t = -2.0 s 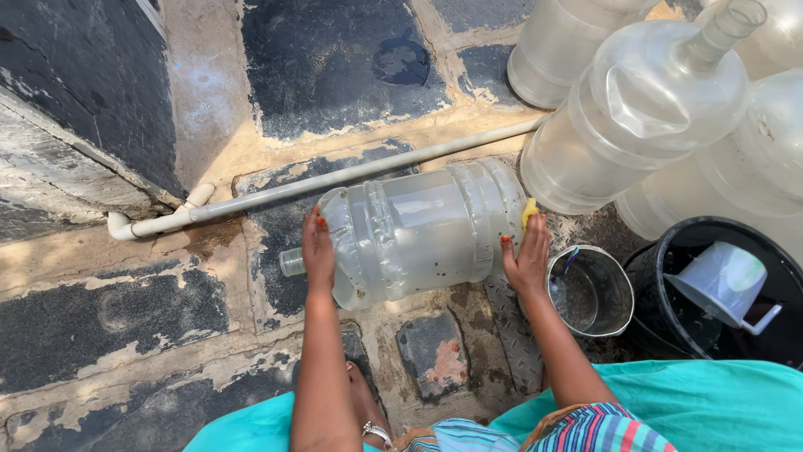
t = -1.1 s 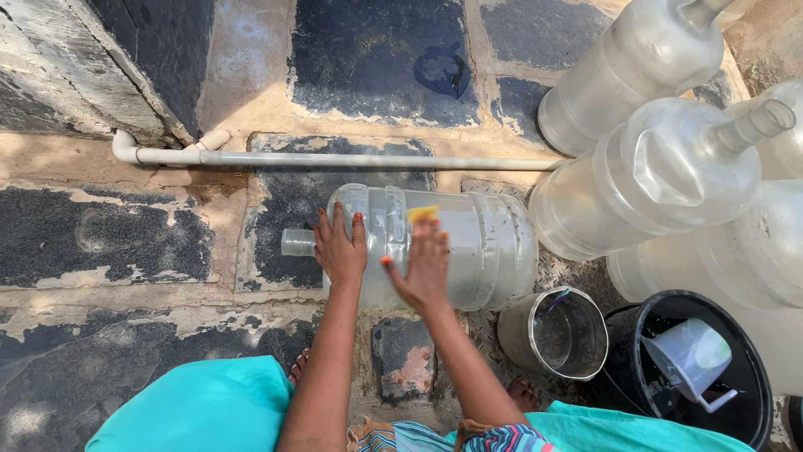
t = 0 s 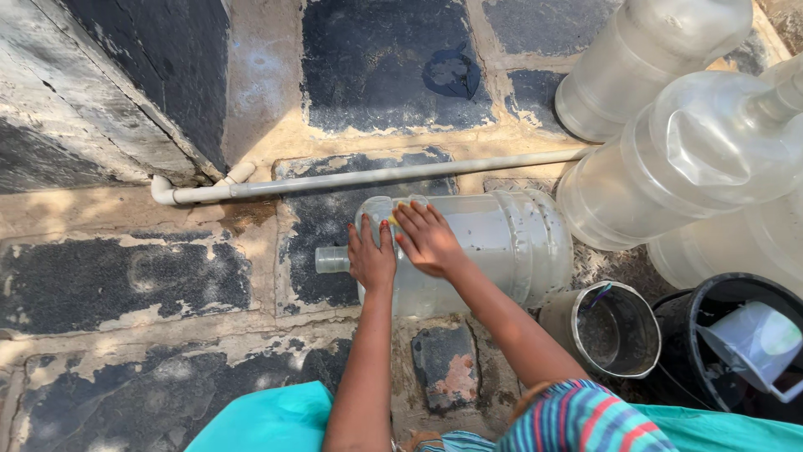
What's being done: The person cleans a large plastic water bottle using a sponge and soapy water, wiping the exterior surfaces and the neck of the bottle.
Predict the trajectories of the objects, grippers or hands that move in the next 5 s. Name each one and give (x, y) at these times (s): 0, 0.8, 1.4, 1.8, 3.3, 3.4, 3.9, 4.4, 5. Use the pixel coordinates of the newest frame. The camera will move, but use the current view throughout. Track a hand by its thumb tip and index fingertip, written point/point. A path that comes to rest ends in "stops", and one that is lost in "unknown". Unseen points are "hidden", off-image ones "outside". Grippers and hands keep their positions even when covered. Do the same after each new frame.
small yellow sponge: (403, 215) (462, 208) (568, 247) (565, 213) (420, 232) (421, 263) (556, 225) (520, 241) (567, 233)
left hand: (387, 216)/(362, 206) (385, 210)/(361, 202) (363, 228)/(347, 218) (395, 229)/(367, 218) (386, 217)/(371, 213) (388, 216)/(372, 212) (388, 213)/(371, 208) (384, 204)/(366, 199) (409, 234)/(383, 208)
right hand: (401, 238)/(399, 211) (433, 239)/(460, 201) (548, 245)/(554, 243) (541, 211)/(569, 210) (386, 268)/(397, 224) (396, 315)/(400, 264) (514, 230)/(550, 208) (483, 266)/(509, 229) (553, 221)/(568, 226)

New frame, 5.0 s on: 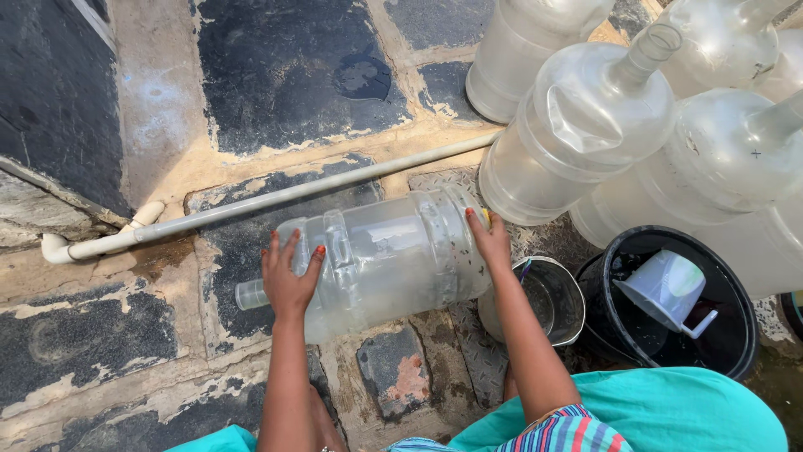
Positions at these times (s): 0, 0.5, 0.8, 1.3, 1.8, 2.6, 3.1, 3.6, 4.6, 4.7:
small yellow sponge: (483, 217) (344, 258) (457, 202) (366, 259) (487, 222) (369, 204) (342, 272) (428, 224) (487, 212) (490, 203)
left hand: (323, 248)/(293, 226) (319, 228)/(299, 216) (317, 221)/(299, 209) (319, 221)/(300, 208) (293, 264)/(261, 254) (299, 245)/(273, 236) (299, 237)/(274, 230) (296, 231)/(271, 222) (313, 240)/(261, 239) (315, 241)/(264, 240)
right hand: (466, 209)/(486, 210) (326, 286)/(323, 256) (442, 220)/(457, 190) (347, 304)/(353, 259) (467, 211)/(482, 217) (357, 211)/(368, 194) (333, 309)/(329, 269) (386, 245)/(418, 210) (459, 208)/(490, 213) (446, 205)/(488, 192)

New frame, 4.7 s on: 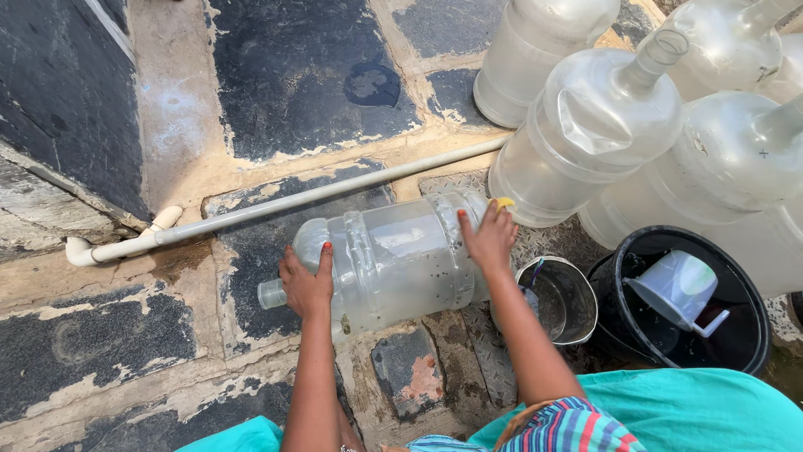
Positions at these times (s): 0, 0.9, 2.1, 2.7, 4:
small yellow sponge: (502, 205) (420, 239) (434, 197) (363, 239) (347, 273)
left hand: (332, 243)/(282, 242) (325, 230)/(286, 228) (341, 243)/(301, 215) (340, 241)/(301, 214) (333, 239)/(295, 232)
right hand: (458, 207)/(499, 194) (384, 275)/(409, 230) (425, 216)/(441, 185) (352, 282)/(367, 231) (339, 317)/(342, 273)

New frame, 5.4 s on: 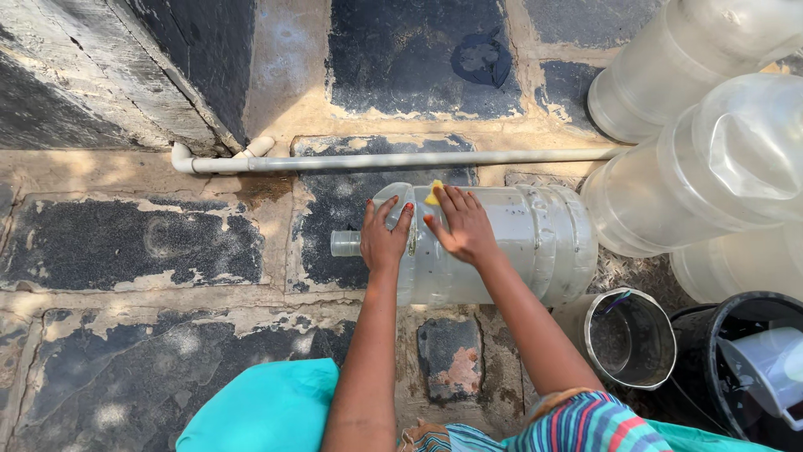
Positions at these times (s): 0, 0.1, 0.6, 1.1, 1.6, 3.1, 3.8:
small yellow sponge: (435, 195) (436, 225) (437, 191) (425, 239) (438, 236) (593, 229) (558, 200)
left hand: (415, 202)/(395, 191) (416, 200)/(396, 190) (417, 206)/(397, 193) (409, 203)/(398, 195) (406, 200)/(397, 192) (407, 215)/(366, 206) (407, 204)/(381, 193)
right hand: (426, 218)/(438, 186) (425, 263)/(437, 218) (420, 208)/(442, 182) (414, 279)/(418, 234) (427, 267)/(440, 223) (569, 222)/(590, 230) (524, 215)/(556, 195)

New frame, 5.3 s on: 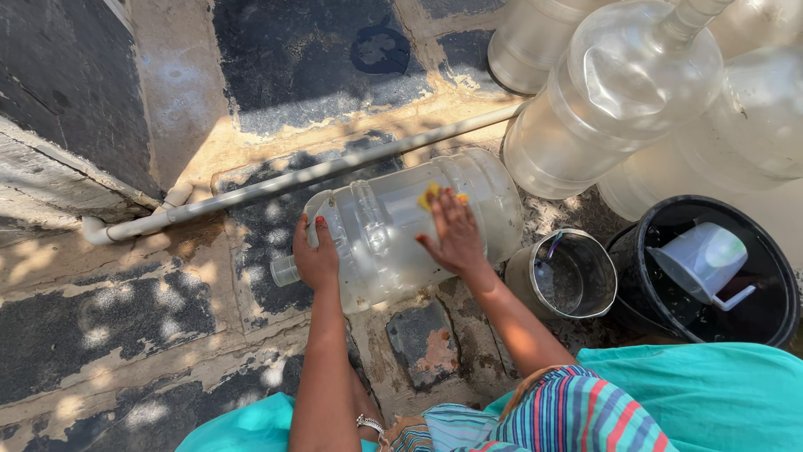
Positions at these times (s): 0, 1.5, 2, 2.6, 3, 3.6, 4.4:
large clear plastic water bottle: (408, 229) (396, 242) (403, 239) (402, 236) (400, 227) (396, 227) (407, 272)
small yellow sponge: (438, 198) (471, 181) (384, 249) (418, 212) (441, 189) (497, 212) hidden
left hand: (321, 213)/(304, 211) (330, 214)/(288, 213) (332, 210)/(289, 208) (316, 239)/(303, 222) (334, 223)/(315, 206) (330, 216)/(313, 205) (286, 265)/(290, 268)
right hand: (416, 234)/(432, 188) (455, 206)/(472, 175) (383, 301)/(377, 254) (482, 201)/(506, 206) (412, 222)/(441, 186) (510, 231)/(508, 214) (502, 212)/(509, 214)

